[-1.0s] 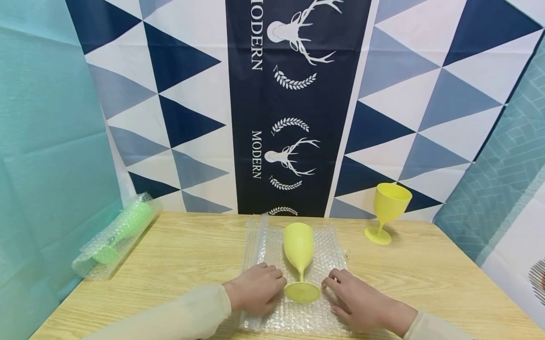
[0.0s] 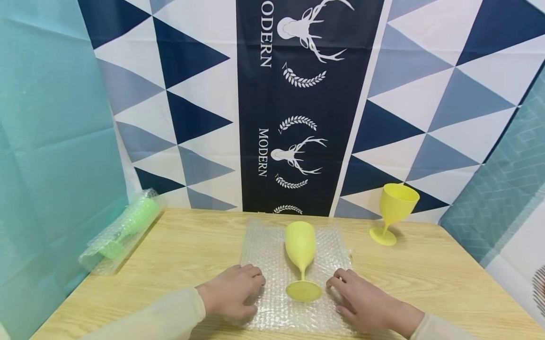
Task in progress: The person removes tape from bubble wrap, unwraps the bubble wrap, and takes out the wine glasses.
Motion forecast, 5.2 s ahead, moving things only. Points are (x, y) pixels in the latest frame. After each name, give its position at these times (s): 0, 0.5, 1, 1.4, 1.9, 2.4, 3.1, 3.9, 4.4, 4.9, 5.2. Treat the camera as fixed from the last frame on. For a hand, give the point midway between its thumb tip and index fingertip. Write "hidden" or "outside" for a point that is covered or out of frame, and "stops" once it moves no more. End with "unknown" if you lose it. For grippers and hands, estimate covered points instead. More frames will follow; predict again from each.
right hand: (339, 299) (340, 297) (338, 298) (339, 298) (340, 299) (340, 300) (344, 297) (325, 259) (317, 236) (314, 229) (311, 230)

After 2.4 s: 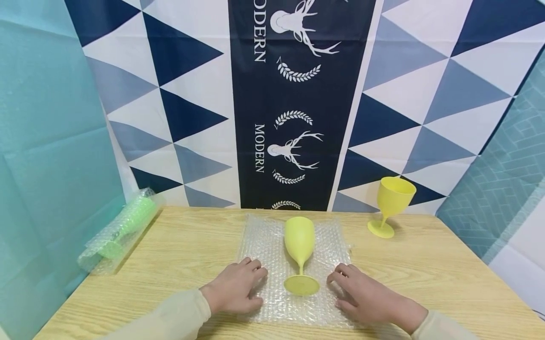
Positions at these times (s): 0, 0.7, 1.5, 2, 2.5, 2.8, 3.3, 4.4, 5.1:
right hand: (339, 294) (342, 291) (323, 254) (315, 231) (311, 225) (309, 226) (309, 221) (304, 226) (304, 224)

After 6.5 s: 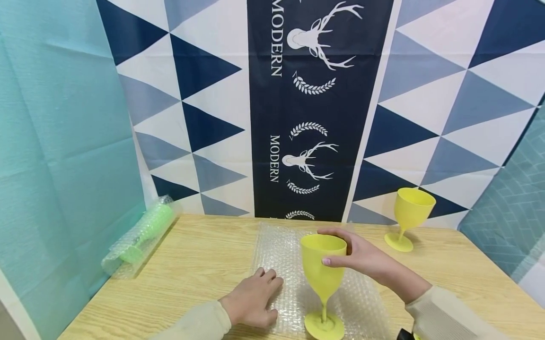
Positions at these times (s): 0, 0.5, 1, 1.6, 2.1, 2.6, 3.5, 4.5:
yellow plastic wine glass: (324, 279) (329, 279) (344, 263) (380, 223) (381, 215) (373, 216) stops
right hand: (329, 246) (337, 247) (352, 233) (388, 196) (391, 191) (384, 196) (383, 197) (392, 219)

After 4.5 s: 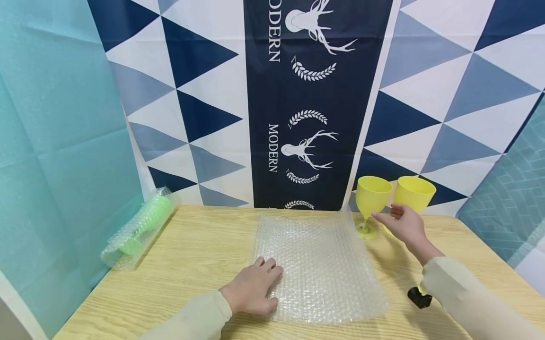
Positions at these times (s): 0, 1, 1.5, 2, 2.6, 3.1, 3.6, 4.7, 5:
green wine glass in bubble wrap: (141, 229) (141, 229) (141, 229) (141, 229) (141, 229) (141, 229) (141, 229) (147, 224) (156, 228)
left hand: (288, 286) (288, 286) (288, 286) (287, 286) (287, 283) (280, 264) (219, 217) (151, 225) (161, 226)
right hand: (392, 209) (365, 232) (360, 255) (361, 276) (358, 297) stops

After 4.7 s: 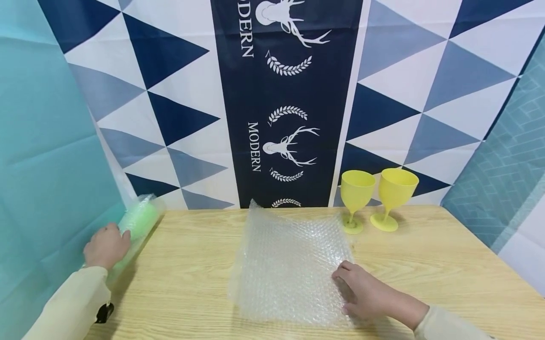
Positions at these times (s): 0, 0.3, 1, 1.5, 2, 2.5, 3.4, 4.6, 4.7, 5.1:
green wine glass in bubble wrap: (126, 233) (135, 236) (139, 236) (145, 236) (153, 247) (165, 254) (188, 268) (200, 242) (209, 237) (243, 234)
left hand: (129, 234) (140, 234) (135, 230) (144, 235) (155, 242) unknown

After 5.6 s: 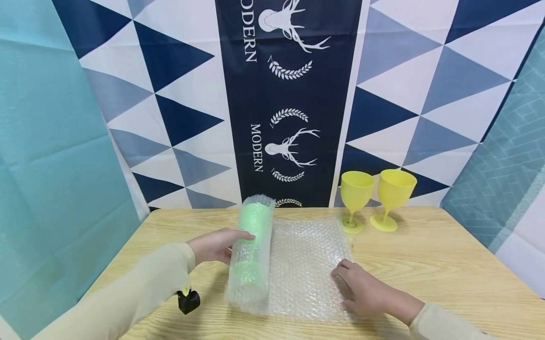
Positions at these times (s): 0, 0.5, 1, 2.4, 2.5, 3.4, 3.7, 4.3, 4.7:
green wine glass in bubble wrap: (252, 252) (278, 258) (293, 258) (296, 259) stops
left hand: (260, 239) (284, 247) (299, 246) (301, 249) stops
right hand: (344, 293) (345, 293) (343, 292) (343, 277) (340, 271) (299, 223) (297, 224) (303, 217) (306, 214)

